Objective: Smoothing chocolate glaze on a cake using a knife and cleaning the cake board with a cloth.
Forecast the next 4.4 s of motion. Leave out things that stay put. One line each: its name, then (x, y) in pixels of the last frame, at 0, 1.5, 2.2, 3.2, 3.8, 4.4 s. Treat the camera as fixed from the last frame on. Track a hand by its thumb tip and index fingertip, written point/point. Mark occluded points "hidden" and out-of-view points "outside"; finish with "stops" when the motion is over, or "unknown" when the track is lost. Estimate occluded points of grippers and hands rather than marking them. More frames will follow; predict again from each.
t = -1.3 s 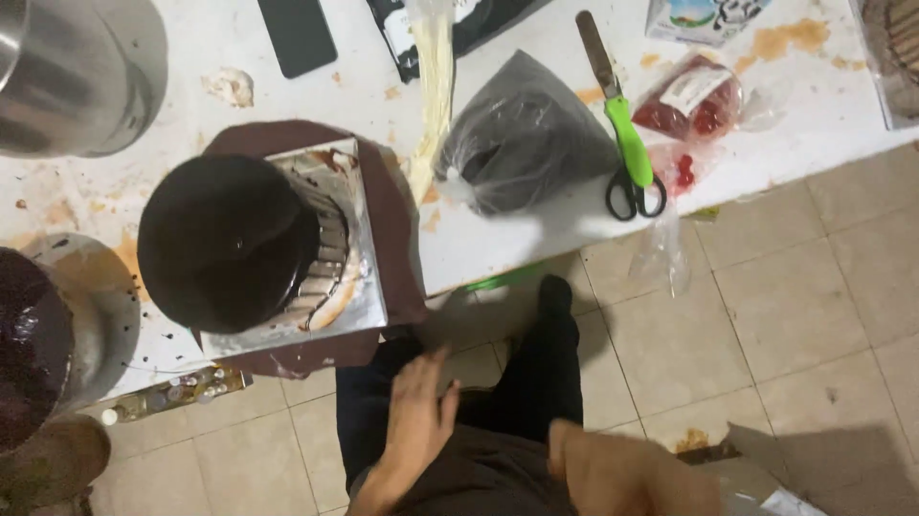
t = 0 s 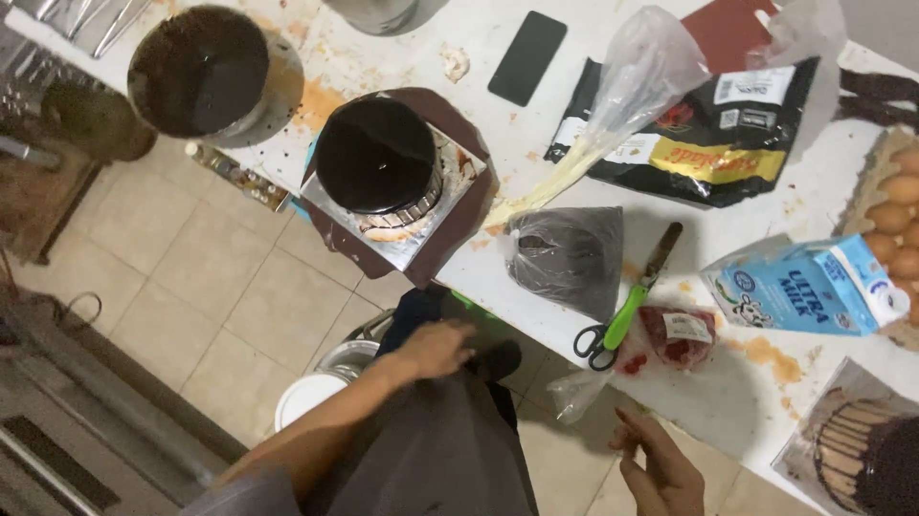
left hand: (469, 354)/(471, 336) (499, 435)/(498, 426) (513, 467)/(506, 466) outside outside outside
right hand: (627, 465)/(618, 415) outside outside outside outside outside

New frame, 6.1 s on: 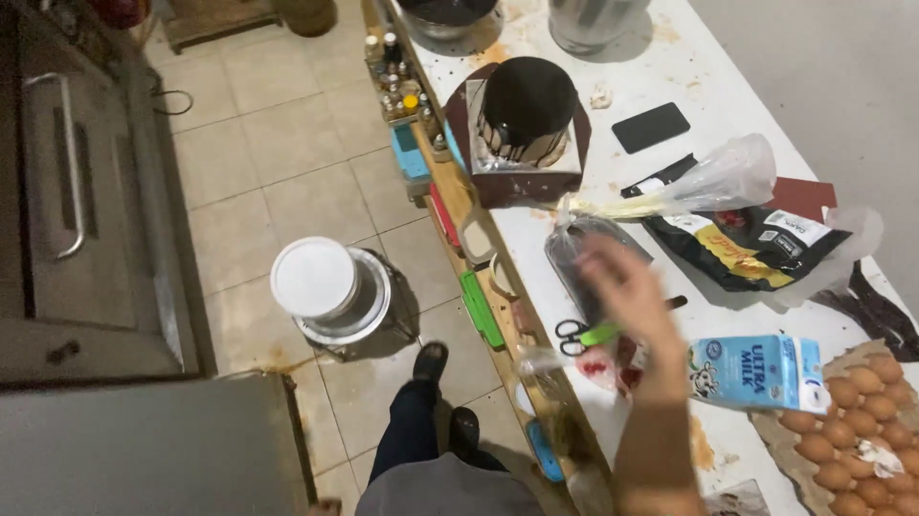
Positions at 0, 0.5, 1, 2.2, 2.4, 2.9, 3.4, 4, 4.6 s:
chocolate-glazed cake on a square silver board: (735, 502) (735, 502) (735, 502) (735, 502) (735, 502) outside outside outside outside
crumpled stained white tissue: (602, 97) (602, 97) (627, 93) outside outside outside outside outside outside
right hand: (581, 269)/(572, 243) (616, 118)/(605, 94) (620, 99)/(632, 112) outside outside outside outside outside outside

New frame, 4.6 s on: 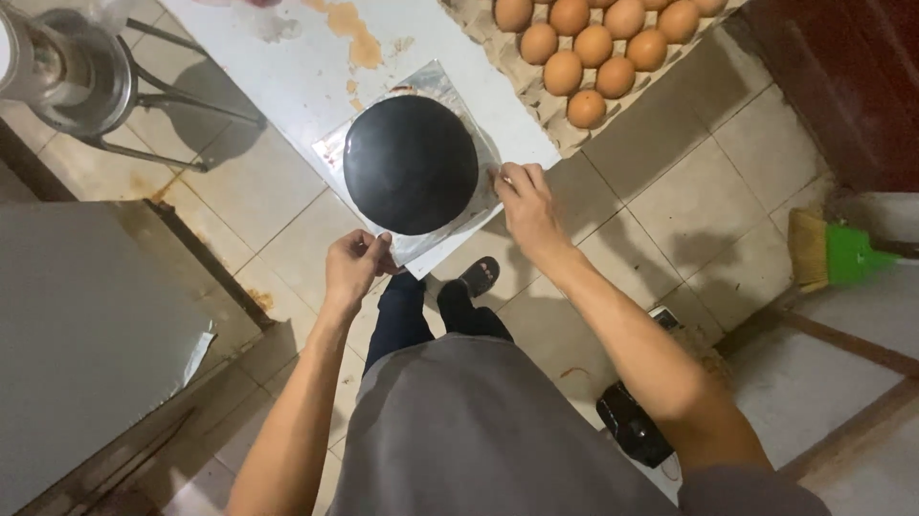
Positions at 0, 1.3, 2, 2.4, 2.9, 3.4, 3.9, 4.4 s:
crumpled stained white tissue: (497, 176) (429, 242) (436, 237) (421, 238) (398, 238) (389, 229) (364, 224) (347, 203)
left hand: (389, 234)/(386, 251) (390, 238)/(384, 252) (327, 175)/(323, 134) (330, 175)/(328, 131) stops
right hand: (500, 189)/(496, 192) (430, 268)/(424, 244) (437, 261)/(434, 239) (424, 266)/(422, 244) (399, 266)/(397, 242) (378, 272)/(384, 235) (364, 260)/(363, 226) (336, 232)/(341, 202)

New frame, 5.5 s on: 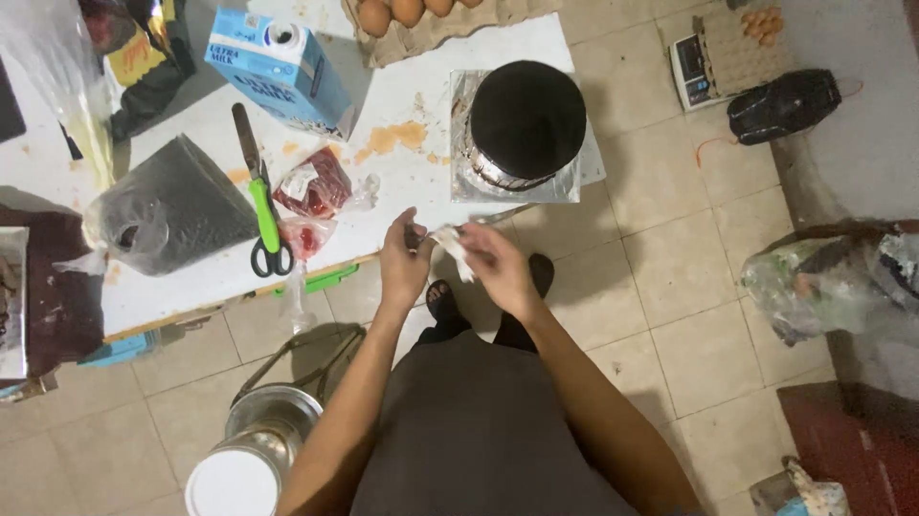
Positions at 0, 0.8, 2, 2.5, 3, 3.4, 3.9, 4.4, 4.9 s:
chocolate-glazed cake on a square silver board: (523, 126) (523, 126) (527, 118) (529, 121) (538, 125) (536, 127) (536, 127) (535, 138) (540, 134)
crumpled stained white tissue: (454, 248) (577, 229) (540, 207) (539, 203) (516, 242) (476, 243) (426, 183) (446, 86) (433, 125)
left hand: (430, 239)/(416, 212) (457, 202)/(453, 195) (462, 200)/(449, 187) (466, 204)/(457, 185) (479, 217)/(464, 194) (484, 248)/(475, 245) (437, 185)/(426, 174) (441, 87)/(439, 83) (432, 131)/(424, 134)
right hand: (468, 255)/(469, 226) (583, 204)/(582, 193) (537, 205)/(546, 197) (551, 204)/(549, 205) (525, 239)/(525, 236) (491, 233)/(490, 233) (581, 206)/(587, 202) (536, 223)/(537, 211) (565, 214)/(568, 200)

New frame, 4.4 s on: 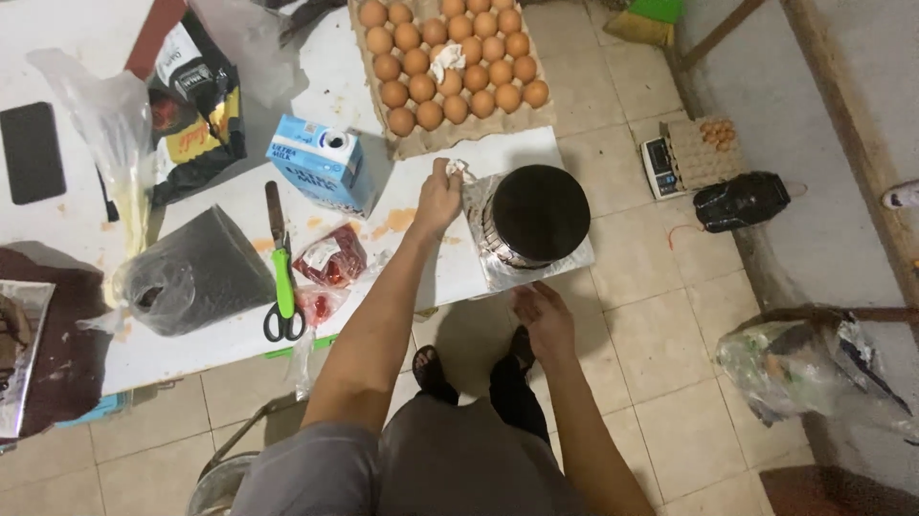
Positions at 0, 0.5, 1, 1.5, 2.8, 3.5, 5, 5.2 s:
crumpled stained white tissue: (458, 171) (446, 202) (474, 203) (473, 214) (471, 229) (489, 251) (479, 314) (429, 232)
left hand: (455, 172)/(452, 167) (443, 207)/(436, 209) (469, 212)/(474, 207) (468, 239)/(478, 226) (471, 256)/(481, 243) (488, 277)/(497, 264) (513, 326)/(513, 323) (454, 258)/(447, 238)
right hand: (535, 293)/(535, 282) (560, 286)/(563, 274) (542, 287)/(555, 276) (548, 284)/(556, 275) (545, 285)/(554, 276) (545, 284)/(555, 275) (551, 290)/(544, 287) (560, 323)/(553, 319)

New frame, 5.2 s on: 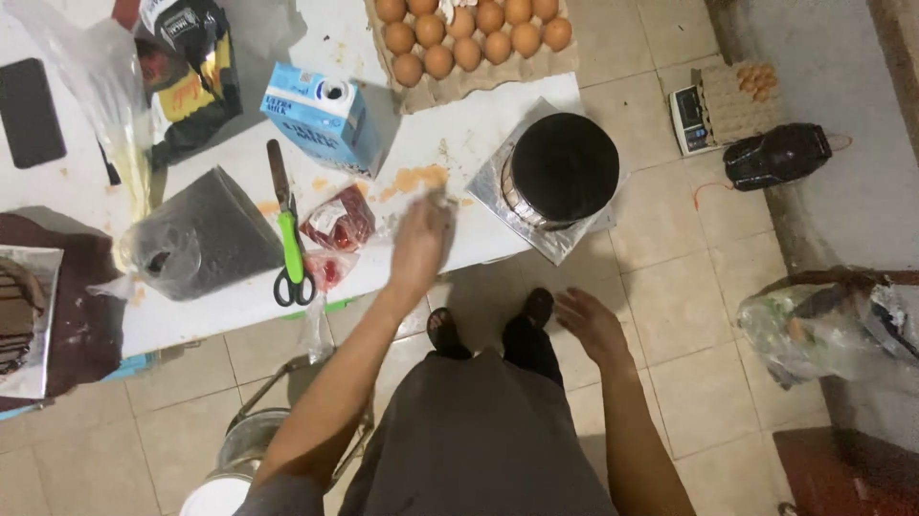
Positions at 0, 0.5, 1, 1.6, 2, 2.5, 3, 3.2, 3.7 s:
crumpled white tissue: (457, 7) (457, 7) (489, 68) (466, 323) (553, 300) (583, 230) (555, 240) (544, 232) (558, 242)
left hand: (466, 228)/(458, 206) (451, 23)/(439, 4) (472, 77)/(466, 89) (460, 320)/(469, 312) (528, 322)/(540, 297) (507, 271)/(517, 236) (505, 274)/(517, 236) stops
right hand: (577, 294)/(570, 289) (617, 332)/(612, 311) (663, 206)/(654, 173) (469, 308)/(466, 300) (549, 299)/(554, 287) (585, 241)/(585, 223) (559, 257)/(552, 241) (547, 259)/(541, 241) (558, 255)/(562, 237)

